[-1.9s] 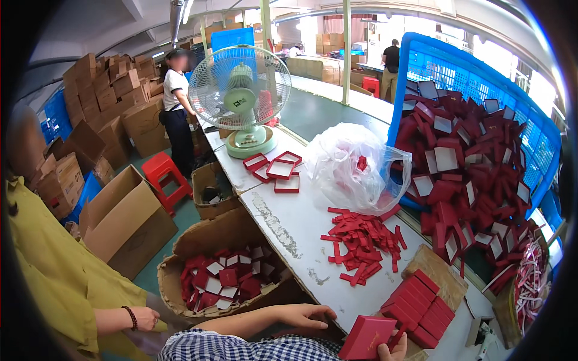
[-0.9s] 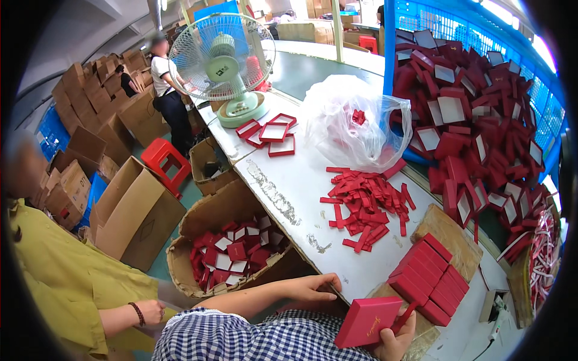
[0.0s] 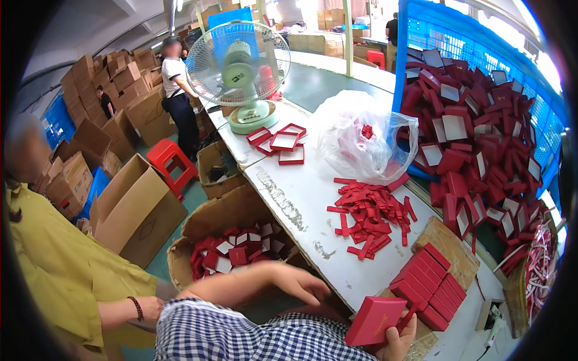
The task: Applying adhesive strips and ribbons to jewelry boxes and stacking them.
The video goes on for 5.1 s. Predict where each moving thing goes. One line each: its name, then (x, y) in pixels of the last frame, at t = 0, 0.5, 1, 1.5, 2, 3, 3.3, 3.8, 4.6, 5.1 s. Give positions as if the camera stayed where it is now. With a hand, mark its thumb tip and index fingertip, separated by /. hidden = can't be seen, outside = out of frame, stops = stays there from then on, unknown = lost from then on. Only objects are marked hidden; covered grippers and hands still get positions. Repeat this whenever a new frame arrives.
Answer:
red jewelry box with gold lettering: (376, 321) (382, 312) (373, 318) (365, 315) (375, 279) (379, 281) (376, 280) (353, 240) (358, 287) (382, 292)
red adhesive ribbon strip: (407, 318) (410, 315) (406, 318) (398, 322) (390, 317) (391, 302) (387, 303) (385, 289) (382, 306) (374, 299)
left hand: (316, 293)/(328, 286) (219, 2)/(243, 8) (314, 296)/(333, 276) (343, 331)/(360, 327) (367, 288)/(378, 288) (372, 287)/(384, 291) (371, 297)/(382, 293) (350, 256)/(358, 250) (332, 275)/(345, 277) (349, 285)/(374, 284)
right hand: (387, 328)/(405, 307) (391, 321)/(408, 303) (387, 324)/(400, 310) (381, 321)/(395, 306) (393, 320)/(391, 321) (386, 302)/(385, 308) (384, 302)/(385, 305) (411, 319)/(417, 313) (402, 306)/(393, 315) (396, 312)/(398, 318)

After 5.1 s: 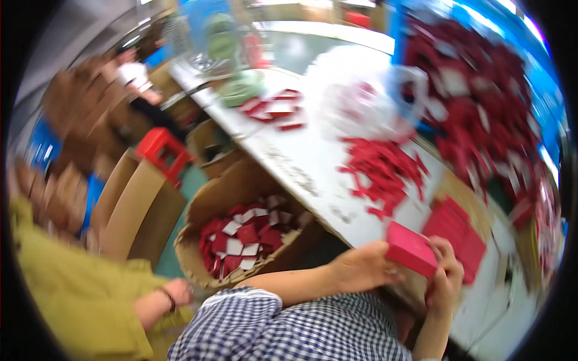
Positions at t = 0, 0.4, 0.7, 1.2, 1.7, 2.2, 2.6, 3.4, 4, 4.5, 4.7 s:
red jewelry box with gold lettering: (412, 250) (379, 216) (379, 229) (389, 245) (381, 220) (393, 242) (378, 249) (368, 270) (394, 311) (473, 226) (470, 227)
red adhesive ribbon strip: (405, 259) (398, 254) (392, 251) (408, 260) (399, 252) (420, 253) (409, 265) (382, 282) hidden hidden hidden
left hand: (379, 247)/(403, 242) (387, 247)/(390, 230) (354, 234)/(375, 222) (354, 240)/(383, 233) (381, 249)/(389, 232) (367, 249)/(389, 233) (362, 240)/(386, 236) (340, 266)/(380, 256) (371, 278)/(401, 294) (419, 261)/(431, 195) (420, 262)/(434, 197)
right hand: (429, 269)/(430, 275) (416, 259)/(419, 255) (425, 256)/(422, 261) (422, 256)/(416, 262) (416, 258)/(427, 252) (425, 250)/(425, 253) (404, 271)/(422, 244) (381, 298)/(388, 283) (425, 309)/(426, 299) (477, 228)/(479, 222) (471, 227)/(472, 220)

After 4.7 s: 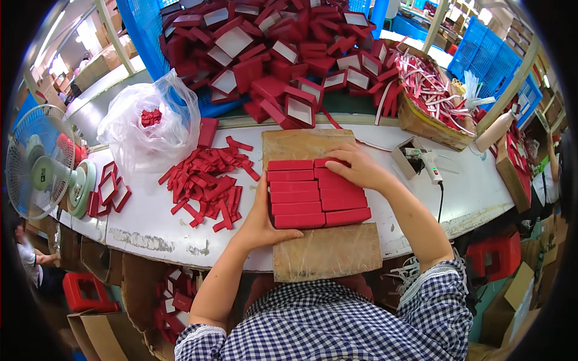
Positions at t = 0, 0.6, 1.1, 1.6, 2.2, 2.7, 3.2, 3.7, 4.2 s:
right hand: (330, 163)/(329, 154) (323, 192)/(324, 149) (325, 208)/(318, 159) (324, 205)/(319, 154) unknown

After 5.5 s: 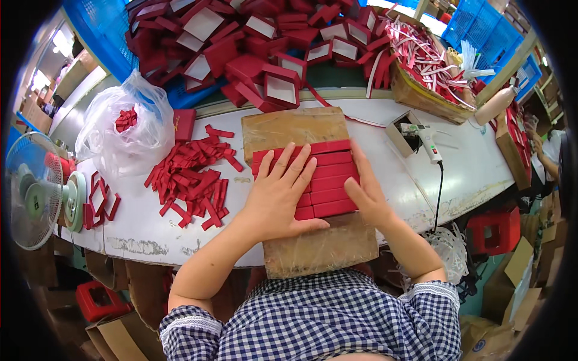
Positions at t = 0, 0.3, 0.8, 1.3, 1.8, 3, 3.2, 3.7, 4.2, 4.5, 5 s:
right hand: (336, 190)/(351, 145) (320, 205)/(325, 134) (320, 200)/(316, 144) stops

